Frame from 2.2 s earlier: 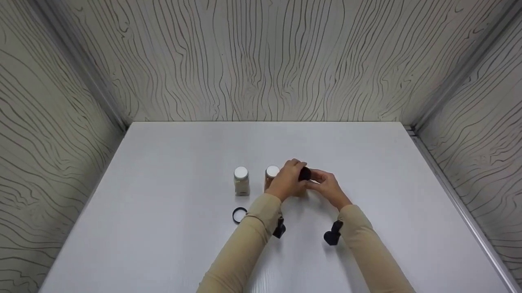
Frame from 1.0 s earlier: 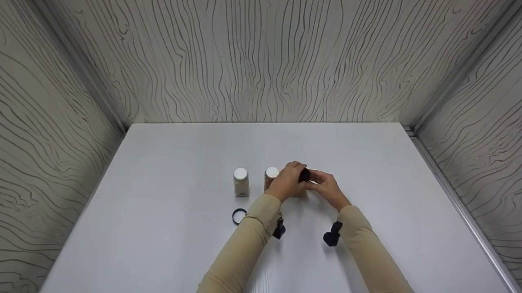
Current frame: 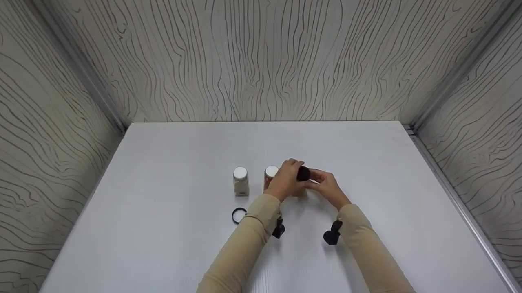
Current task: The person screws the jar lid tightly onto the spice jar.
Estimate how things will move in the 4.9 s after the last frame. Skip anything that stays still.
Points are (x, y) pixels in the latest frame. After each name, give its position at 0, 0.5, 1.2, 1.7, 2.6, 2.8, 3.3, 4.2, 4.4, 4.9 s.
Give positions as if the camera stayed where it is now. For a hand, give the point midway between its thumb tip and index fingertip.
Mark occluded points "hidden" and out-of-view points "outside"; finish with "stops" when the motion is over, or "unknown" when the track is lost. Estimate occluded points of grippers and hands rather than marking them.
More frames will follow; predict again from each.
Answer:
left hand: (312, 180) (312, 179) (312, 179) (311, 179) (311, 180) (311, 180) (312, 180) (308, 182) (306, 185) (301, 191)

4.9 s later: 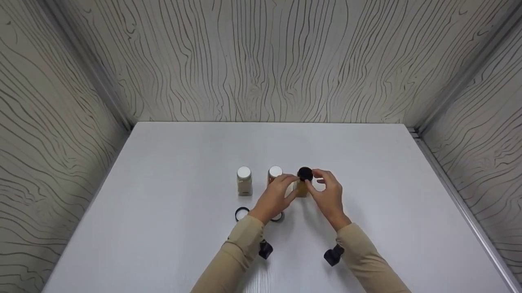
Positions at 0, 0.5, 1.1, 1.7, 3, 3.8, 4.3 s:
left hand: (305, 191) (301, 198) (295, 206) (288, 213) (285, 219) stops
right hand: (315, 183) (308, 187) (296, 190) (290, 193) (285, 189) (283, 184) (281, 183)

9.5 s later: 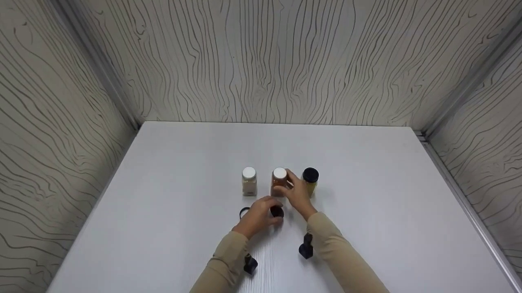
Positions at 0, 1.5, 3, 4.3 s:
black jar lid: (277, 212) (272, 202) (269, 182) (272, 174)
left hand: (289, 219) (282, 210) (279, 188) (282, 181)

